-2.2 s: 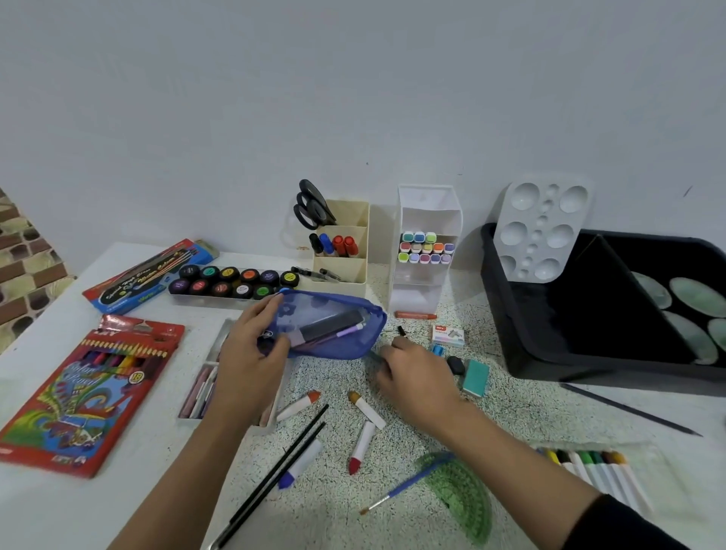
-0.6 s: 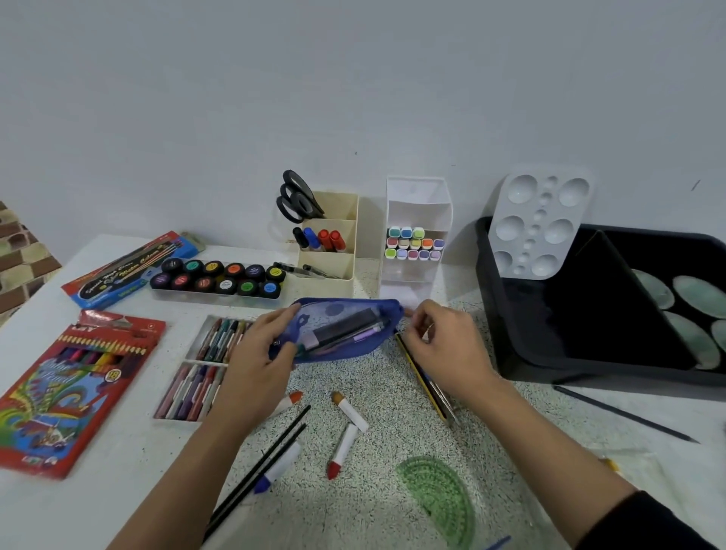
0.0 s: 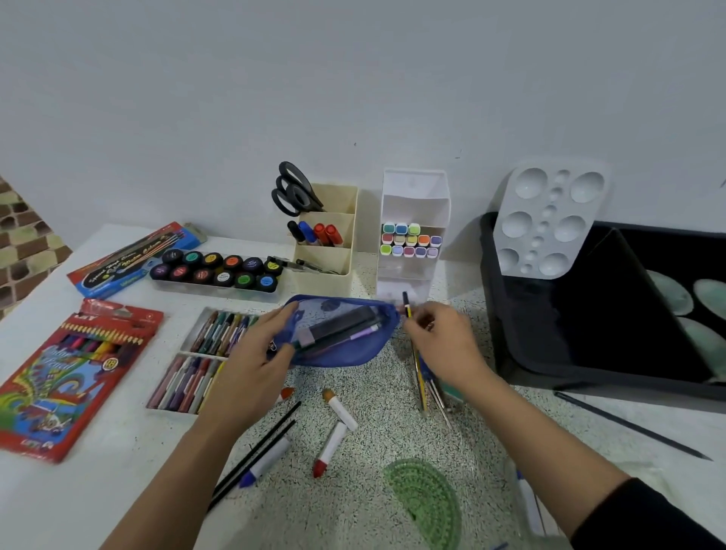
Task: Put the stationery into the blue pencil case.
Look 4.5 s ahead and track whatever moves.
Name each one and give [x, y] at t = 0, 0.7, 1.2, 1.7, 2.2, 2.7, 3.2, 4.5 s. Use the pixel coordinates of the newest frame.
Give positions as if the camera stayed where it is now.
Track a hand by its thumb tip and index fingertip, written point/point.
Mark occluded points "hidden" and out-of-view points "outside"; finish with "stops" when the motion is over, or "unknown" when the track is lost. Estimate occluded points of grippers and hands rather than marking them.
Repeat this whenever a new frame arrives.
blue pencil case: [337, 331] [338, 326] [348, 326] [348, 324] [347, 329] [357, 332] [354, 329] [348, 328]
yellow and black pencil: [415, 354] [383, 308] [357, 331] [351, 337] stops
blue and metal drawing compass: [436, 395] [436, 395] [436, 395] [431, 381] [392, 305] [356, 340] stops
small blue sharpener: [421, 351] [421, 351] [421, 351] [421, 351] [421, 351] [421, 351] [421, 349] [330, 328]
small black sharpener: [434, 367] [434, 367] [434, 367] [434, 367] [434, 367] [434, 367] hidden [423, 348]
left hand: [285, 342]/[295, 300] [286, 332]/[302, 296] [311, 327]/[330, 291] [299, 325]/[315, 290] [307, 335]/[320, 293] [311, 337]/[322, 295] [308, 333]/[319, 293] [302, 333]/[317, 295]
right hand: [404, 319]/[410, 329] [409, 281]/[408, 276] [367, 310]/[361, 302] [419, 376]/[434, 374] [389, 318]/[385, 304] [419, 299]/[417, 305] [412, 351]/[420, 337] [418, 352]/[414, 345]

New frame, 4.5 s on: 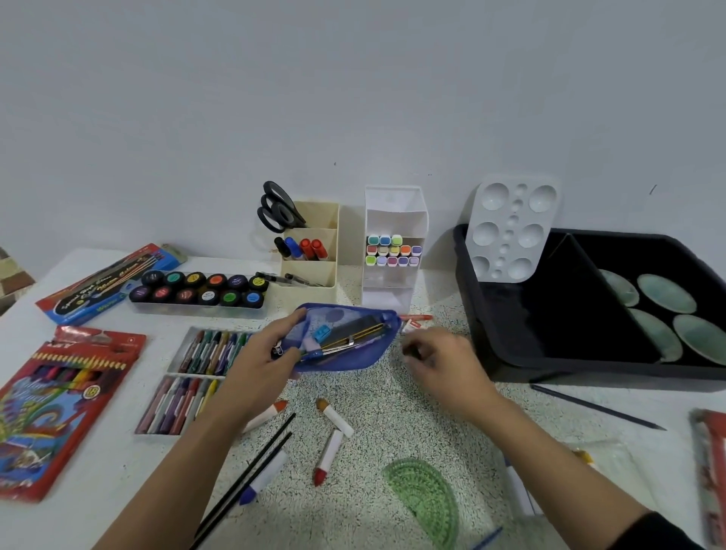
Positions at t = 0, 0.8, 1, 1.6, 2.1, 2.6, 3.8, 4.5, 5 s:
blue pencil case: [339, 337] [341, 334] [339, 334] [371, 345] [370, 345] [355, 335] [466, 387] [481, 395] [456, 384]
small black sharpener: [412, 350] [343, 331] [343, 331] hidden hidden hidden hidden hidden hidden
left hand: [295, 345]/[307, 307] [302, 340]/[319, 313] [300, 347]/[312, 317] [317, 391]/[308, 375] [317, 392]/[302, 382] [310, 334]/[308, 329] [457, 370]/[449, 361] [491, 391]/[513, 387] [487, 380]/[480, 371]
right hand: [406, 356]/[402, 349] [352, 361]/[353, 337] [343, 372]/[350, 335] [297, 388]/[303, 374] [308, 370]/[314, 374] [401, 312]/[398, 316] [579, 385]/[583, 380] [668, 389]/[653, 384] [643, 414]/[631, 410]

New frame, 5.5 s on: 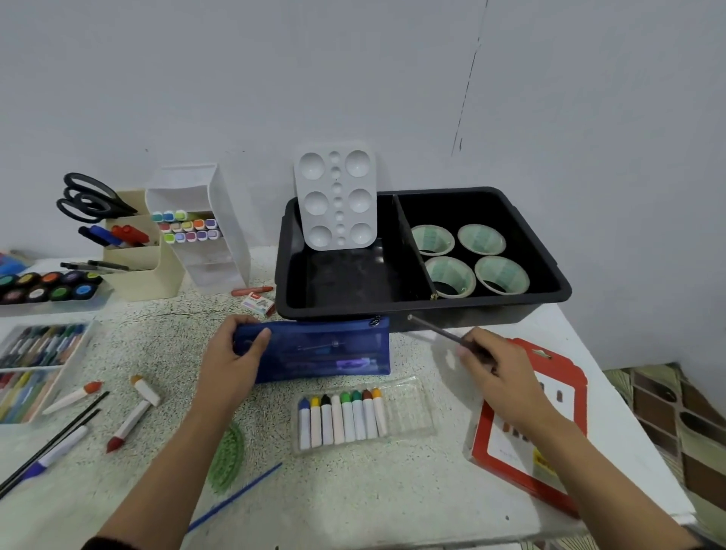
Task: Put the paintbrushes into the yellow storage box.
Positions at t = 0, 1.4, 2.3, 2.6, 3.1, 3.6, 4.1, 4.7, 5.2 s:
blue pencil case: [315, 349] [364, 352] stops
dark colored pencil: [454, 338] [150, 355] [79, 345] [80, 324] [59, 337] [55, 348] [50, 361] stops
left hand: [266, 329]/[260, 326] outside outside outside outside outside outside outside outside
right hand: [460, 348]/[460, 359] [124, 362]/[106, 356] [34, 343]/[42, 346] [43, 319]/[44, 317] [49, 320]/[9, 326] [2, 359]/outside [13, 352]/[5, 357] [26, 345]/[17, 350] [13, 342]/[24, 339]

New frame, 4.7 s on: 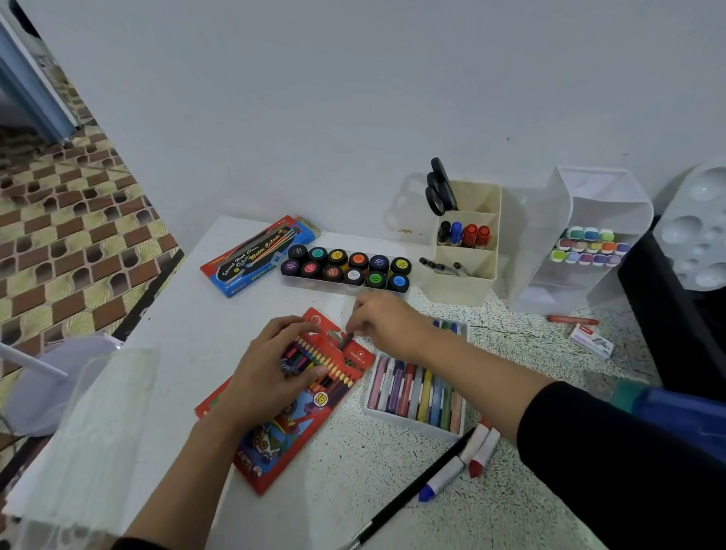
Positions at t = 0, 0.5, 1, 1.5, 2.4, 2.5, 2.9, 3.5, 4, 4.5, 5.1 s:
red colored pencil box: [287, 400] [285, 401] [283, 400] [282, 400] [276, 386] stops
green protractor: hidden hidden hidden hidden outside [607, 529] [601, 527] [545, 422] stops
blue paintbrush: outside outside outside outside outside outside outside outside [681, 358] [563, 214] [498, 157]
left hand: [328, 368]/[317, 327] [326, 360]/[317, 333] [325, 357]/[315, 334] [328, 357]/[316, 333] [545, 450]/[542, 438] [572, 470]/[565, 453] [637, 540]/[612, 509] [592, 456]/[557, 423] [495, 315]/[501, 310] [456, 273]/[453, 257] [466, 270]/[465, 262]
right hand: [355, 331]/[344, 333] [349, 326]/[349, 323] [353, 338]/[343, 345] [353, 339]/[339, 336] [611, 530]/[606, 525] outside outside [674, 448]/[659, 423] [617, 336]/[609, 352] [537, 218]/[526, 221] [496, 176]/[485, 174]

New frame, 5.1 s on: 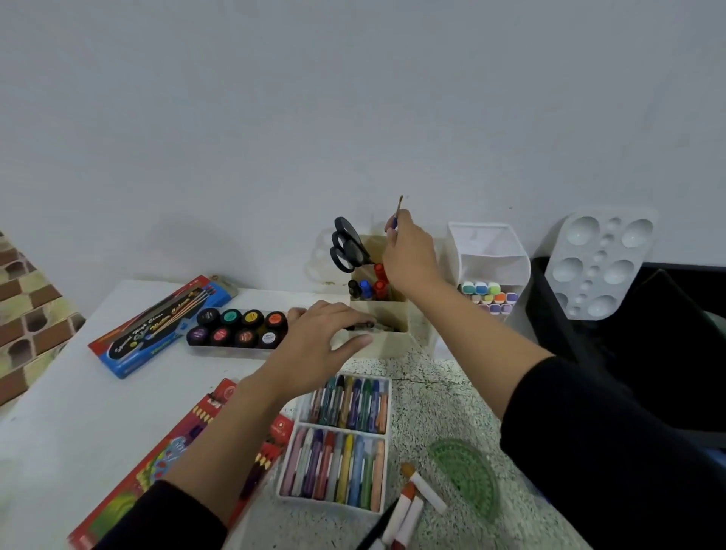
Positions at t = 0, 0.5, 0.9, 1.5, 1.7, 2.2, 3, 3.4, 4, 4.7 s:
blue paintbrush: [396, 218] [373, 252] [373, 252] [373, 252] [373, 252] [373, 252] [373, 252] [373, 252] hidden hidden
black paintbrush: [374, 528] [374, 528] [374, 528] outside outside outside [350, 392] [371, 287] [382, 209] [374, 230]
black paintbrush: [378, 532] [378, 532] [378, 532] outside outside outside [439, 365] [448, 259] [412, 213] [407, 236]
ochre-tipped white oil pastel: [424, 488] [424, 488] [428, 478] [434, 465] [441, 467] [460, 473] stops
left hand: [372, 332]/[375, 321] [341, 365]/[342, 339] [332, 547]/outside outside outside outside [329, 418]/[355, 412] [370, 271]/[378, 278] [384, 201]/[389, 209] [377, 233]/[376, 247]
right hand: [398, 233]/[388, 231] [379, 285]/[381, 257] [370, 518]/[363, 519] outside/[394, 548] [433, 541]/[421, 532] [392, 541]/[391, 539] [473, 416]/[452, 393] [423, 283]/[432, 273] [404, 219]/[392, 233] [406, 238]/[396, 242]

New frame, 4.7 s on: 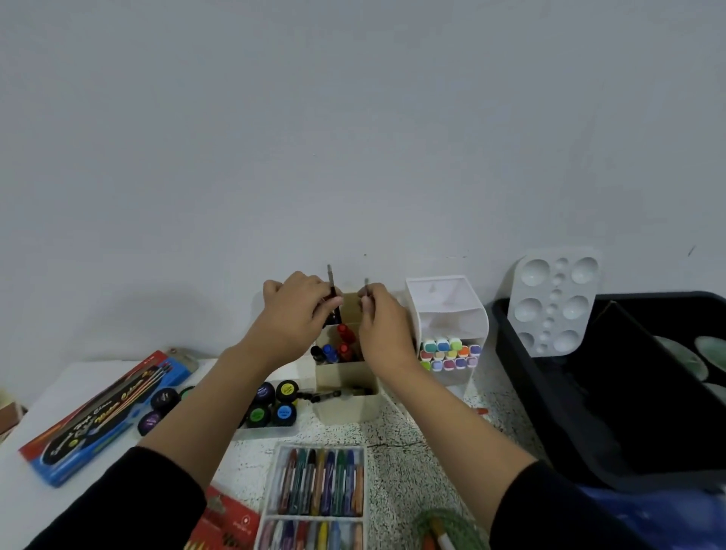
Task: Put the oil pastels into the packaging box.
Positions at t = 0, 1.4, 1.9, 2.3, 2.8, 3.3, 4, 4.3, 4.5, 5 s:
blue pencil case: [664, 518] [664, 518] [664, 518] [664, 518] [664, 518] [671, 549] [648, 547] stops
left hand: [337, 294]/[338, 307] [445, 349]/[436, 309] [443, 344]/[434, 306] [436, 341]/[430, 304] [451, 391]/[430, 337] [454, 331]/[436, 291] [447, 330]/[440, 305] stops
right hand: [367, 296]/[359, 299] [493, 458]/[476, 452] [432, 405]/[433, 402] [430, 422]/[415, 408] [524, 519]/[513, 497] [512, 515]/[508, 465] [447, 434]/[429, 394] [453, 462]/[446, 441] [471, 452]/[451, 432] [455, 425]/[432, 398]

